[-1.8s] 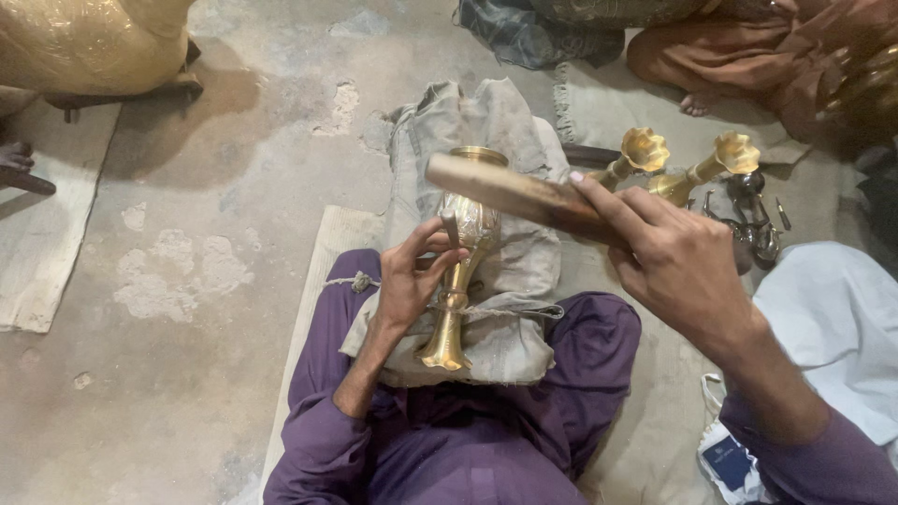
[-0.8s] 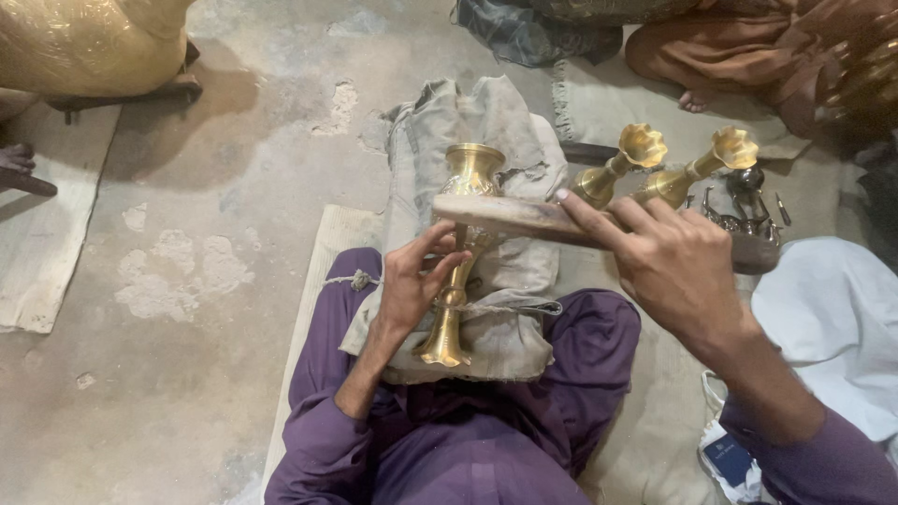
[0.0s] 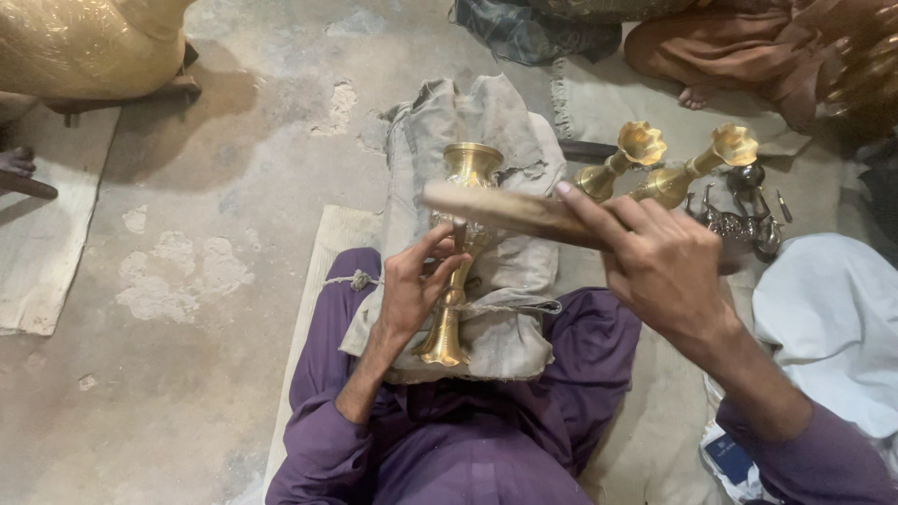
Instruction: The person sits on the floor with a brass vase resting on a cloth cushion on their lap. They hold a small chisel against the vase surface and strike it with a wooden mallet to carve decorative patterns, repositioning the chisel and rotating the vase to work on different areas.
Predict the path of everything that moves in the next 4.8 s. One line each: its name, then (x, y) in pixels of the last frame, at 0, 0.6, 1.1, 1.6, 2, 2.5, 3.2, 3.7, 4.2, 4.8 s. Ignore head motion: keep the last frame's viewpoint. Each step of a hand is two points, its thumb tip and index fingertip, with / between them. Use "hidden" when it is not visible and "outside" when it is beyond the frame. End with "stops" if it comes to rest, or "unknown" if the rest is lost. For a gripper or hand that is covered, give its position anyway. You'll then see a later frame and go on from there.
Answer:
wooden mallet stick: (582, 224) (589, 234) (586, 240) (581, 245) (602, 271) (566, 244) (565, 232) (567, 245) (572, 207) (570, 221)
small metal chisel: (459, 237) (463, 244) (463, 252) (462, 258) (440, 239) (474, 235) (477, 237) (470, 242) (462, 237) (457, 234)
left hand: (467, 257)/(455, 217) (467, 260)/(456, 221) (469, 265)/(461, 235) (469, 271)/(470, 241) (453, 259)/(447, 227) (461, 264)/(472, 225) (463, 263)/(473, 225) (461, 265)/(468, 225) (462, 261)/(461, 221) (463, 259)/(456, 218)
right hand: (607, 236)/(567, 188) (616, 243)/(561, 200) (614, 244)/(558, 204) (608, 251)/(568, 211) (581, 304)/(587, 266) (552, 308)/(561, 273) (596, 257)/(582, 205) (601, 275)/(579, 215) (595, 249)/(588, 174) (602, 227)/(554, 187)

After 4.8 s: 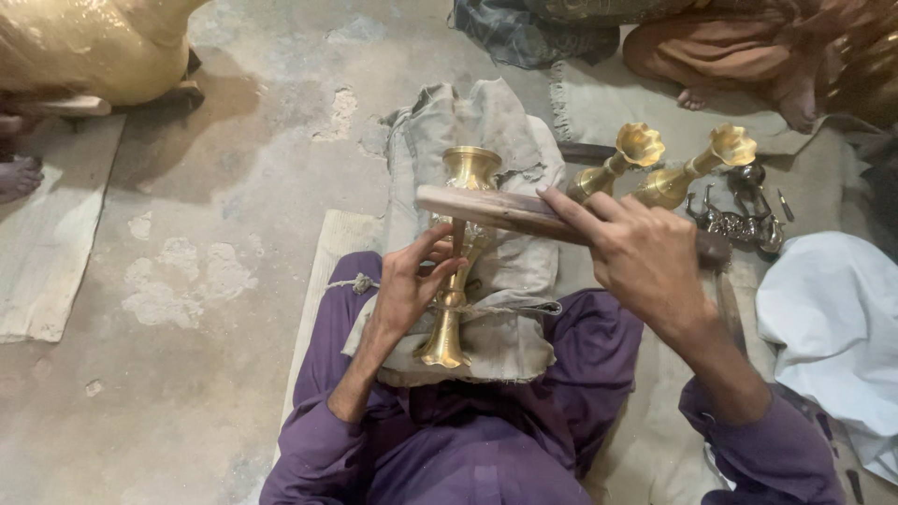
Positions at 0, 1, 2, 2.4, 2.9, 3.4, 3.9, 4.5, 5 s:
wooden mallet stick: (570, 223) (574, 381) hidden hidden hidden (550, 419) (627, 342) (587, 270) (608, 243)
small metal chisel: (457, 237) (362, 340) (429, 368) (428, 377) (392, 298) (427, 216) (468, 231) (481, 231) (471, 226)
left hand: (464, 262)/(456, 221) (383, 337)/(384, 317) (427, 367)/(434, 341) (428, 382)/(439, 355) (400, 295)/(409, 278) (450, 245)/(437, 199) (465, 253)/(469, 210) (472, 257)/(484, 218) (466, 251)/(466, 212)
right hand: (602, 228)/(554, 188) (540, 397)/(574, 353) (473, 361)/(469, 346) (484, 366)/(474, 350) (532, 359)/(532, 328) (534, 416)/(554, 374) (609, 346)/(635, 321) (591, 300)/(583, 239) (617, 269)/(601, 212)

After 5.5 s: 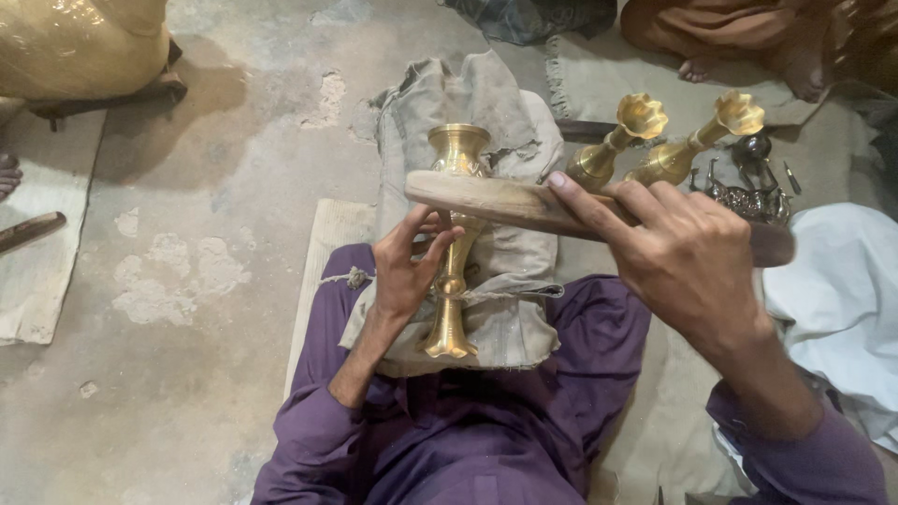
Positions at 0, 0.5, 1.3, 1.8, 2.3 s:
wooden mallet stick: (596, 215) (603, 218) (599, 240) (625, 239) (624, 221)
small metal chisel: (445, 220) (482, 215) (473, 224) (481, 230) (475, 221)
left hand: (462, 228)/(442, 188) (474, 238)/(482, 199) (462, 244)/(475, 211) (466, 251)/(488, 219) (464, 244)/(473, 211)
right hand: (619, 213)/(556, 173) (616, 245)/(608, 179) (592, 274)/(609, 211) (626, 264)/(640, 203) (634, 241)/(635, 177)

